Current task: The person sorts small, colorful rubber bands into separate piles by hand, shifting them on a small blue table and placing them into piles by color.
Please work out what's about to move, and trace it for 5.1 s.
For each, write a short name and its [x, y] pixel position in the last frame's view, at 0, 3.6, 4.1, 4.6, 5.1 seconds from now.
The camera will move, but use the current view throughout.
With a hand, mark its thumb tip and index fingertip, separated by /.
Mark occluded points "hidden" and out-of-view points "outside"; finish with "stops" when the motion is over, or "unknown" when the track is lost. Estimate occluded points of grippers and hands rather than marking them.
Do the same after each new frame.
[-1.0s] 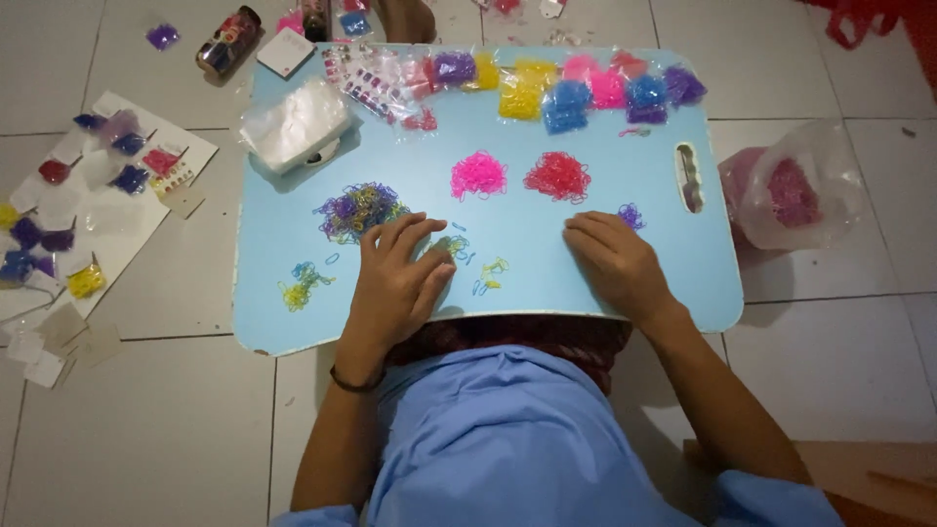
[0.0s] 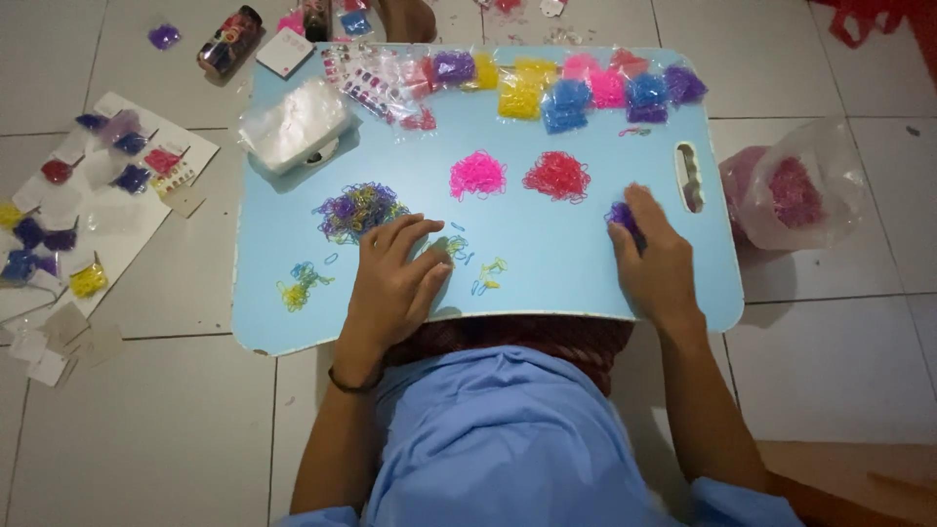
small bunch of yellow and blue rubber bands: [468, 261] [468, 261] [468, 261] [429, 256] [436, 272]
left hand: [448, 265]/[449, 265] [437, 265]/[452, 221] [429, 267]/[447, 222] [364, 255]/[376, 206] [412, 255]/[419, 227]

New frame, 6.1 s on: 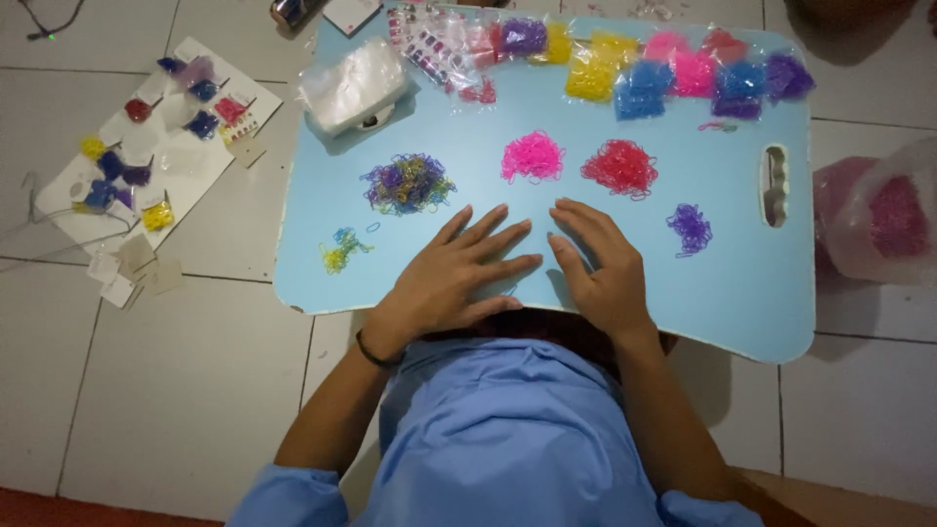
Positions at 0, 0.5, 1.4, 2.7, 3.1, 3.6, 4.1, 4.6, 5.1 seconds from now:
pile of mixed-color rubber bands: [408, 183] [408, 183] [408, 183] [441, 210] [446, 212] [450, 203] stops
left hand: [518, 300]/[537, 258] [464, 261]/[491, 252] [386, 246]/[390, 235] [516, 236]/[480, 180] [528, 253]/[493, 195] [496, 217]/[460, 162] [509, 250]/[475, 187] [486, 255]/[447, 196] [511, 252]/[472, 190]
right hand: [553, 236]/[551, 210] [551, 238]/[547, 216] [548, 238]/[544, 224] stops

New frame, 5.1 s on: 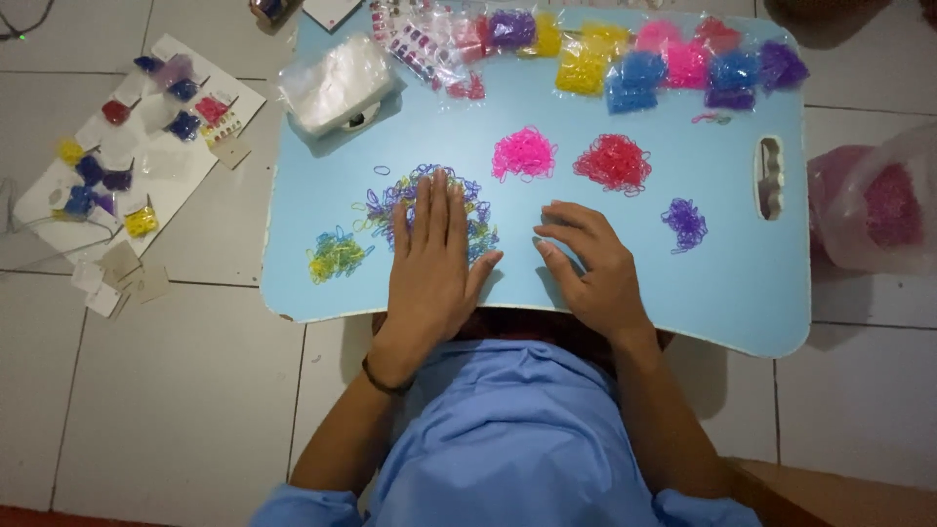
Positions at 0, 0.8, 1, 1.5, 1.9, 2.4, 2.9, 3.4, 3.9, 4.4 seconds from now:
pile of mixed-color rubber bands: [430, 214] [451, 216] stops
pinch of purple and yellow rubber bands: hidden hidden hidden [399, 201] [489, 211] [544, 238] [543, 234] [538, 240] stops
left hand: [502, 251]/[458, 187] [416, 226]/[406, 200] [415, 219]/[411, 204] [397, 209]/[401, 196] [484, 216]/[488, 213] [538, 240]/[552, 224] [528, 238]/[535, 236] [518, 247]/[532, 239] stops
right hand: [543, 241]/[534, 229] [543, 240]/[534, 229] [542, 241]/[534, 231] [544, 247]/[536, 236] [552, 243]/[544, 234] [603, 219]/[584, 222] [581, 227]/[572, 220] [543, 245]/[540, 213] [567, 241]/[552, 233] [570, 237]/[557, 230]

